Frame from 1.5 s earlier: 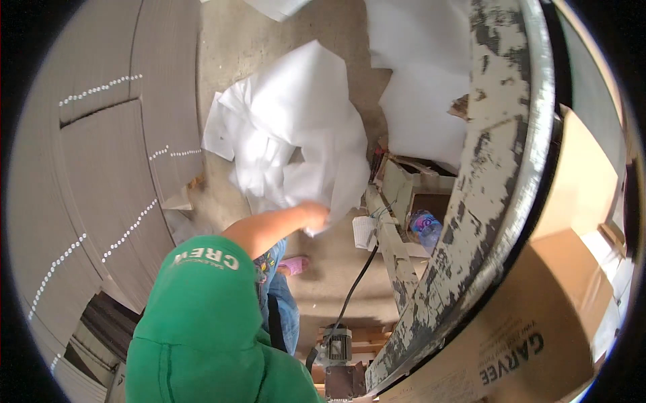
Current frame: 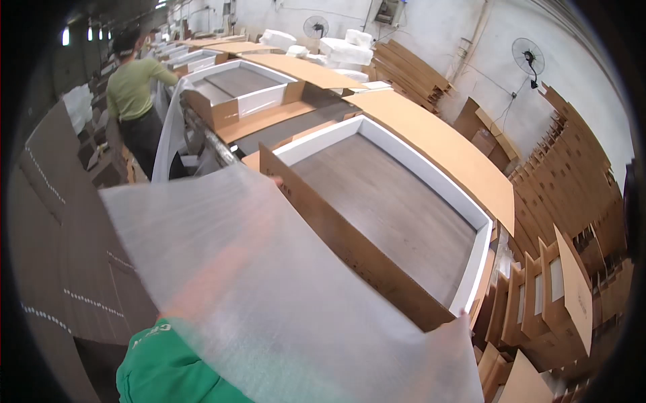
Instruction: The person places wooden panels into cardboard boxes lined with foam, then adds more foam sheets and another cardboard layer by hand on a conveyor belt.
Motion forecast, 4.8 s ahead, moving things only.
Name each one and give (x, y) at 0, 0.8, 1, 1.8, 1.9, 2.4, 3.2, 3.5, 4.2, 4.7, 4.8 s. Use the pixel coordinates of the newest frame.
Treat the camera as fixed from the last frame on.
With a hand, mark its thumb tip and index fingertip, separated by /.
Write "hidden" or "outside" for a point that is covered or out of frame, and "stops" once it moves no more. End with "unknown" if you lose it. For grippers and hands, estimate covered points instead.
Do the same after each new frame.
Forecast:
translucent white foam sheet: (283, 302) (400, 114) (415, 160) (375, 225) (373, 229) (373, 225) (375, 229) (382, 221) (369, 211) (315, 232) (315, 232)
left hand: (276, 190)/(282, 183) (278, 63)/(283, 62) (364, 72)/(359, 77) (359, 153)/(361, 149) (382, 177)/(384, 173) (400, 183)/(397, 173) (398, 167)/(392, 163) (393, 167)/(388, 159) (323, 203)/(321, 192) (129, 380)/(122, 381) unknown
right hand: (472, 307)/(469, 302) (533, 196)/(523, 202) (526, 166)/(525, 177) (441, 230)/(445, 234) (420, 225)/(420, 227) (418, 199)/(422, 192) (424, 194)/(429, 193) (413, 236)/(420, 225) (414, 236)/(422, 228) (383, 223)/(380, 208) (378, 214)/(377, 200)

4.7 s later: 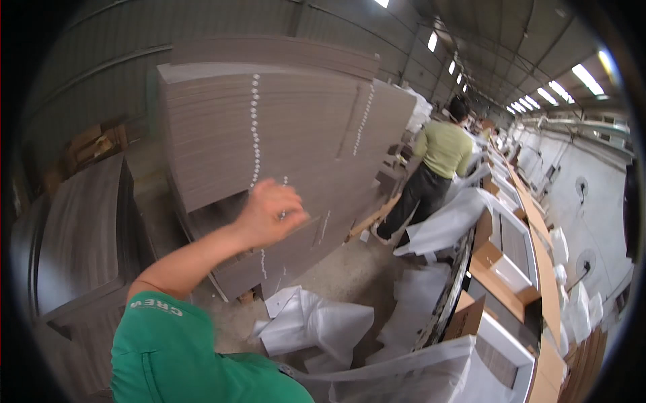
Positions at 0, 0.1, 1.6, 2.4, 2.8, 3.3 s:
grey-brown wooden panel: (257, 71) (257, 71) (247, 60) (318, 46) (360, 89) (368, 131)
left hand: (301, 219)/(297, 211) (265, 168)/(260, 164) (146, 124)/(154, 111) (260, 17)/(277, 37) (277, 73)/(286, 69) (294, 136)/(294, 138)
right hand: outside outside (372, 66)/(375, 60) (492, 122)/(494, 108) (495, 150)/(484, 157) (474, 213)/(475, 227)

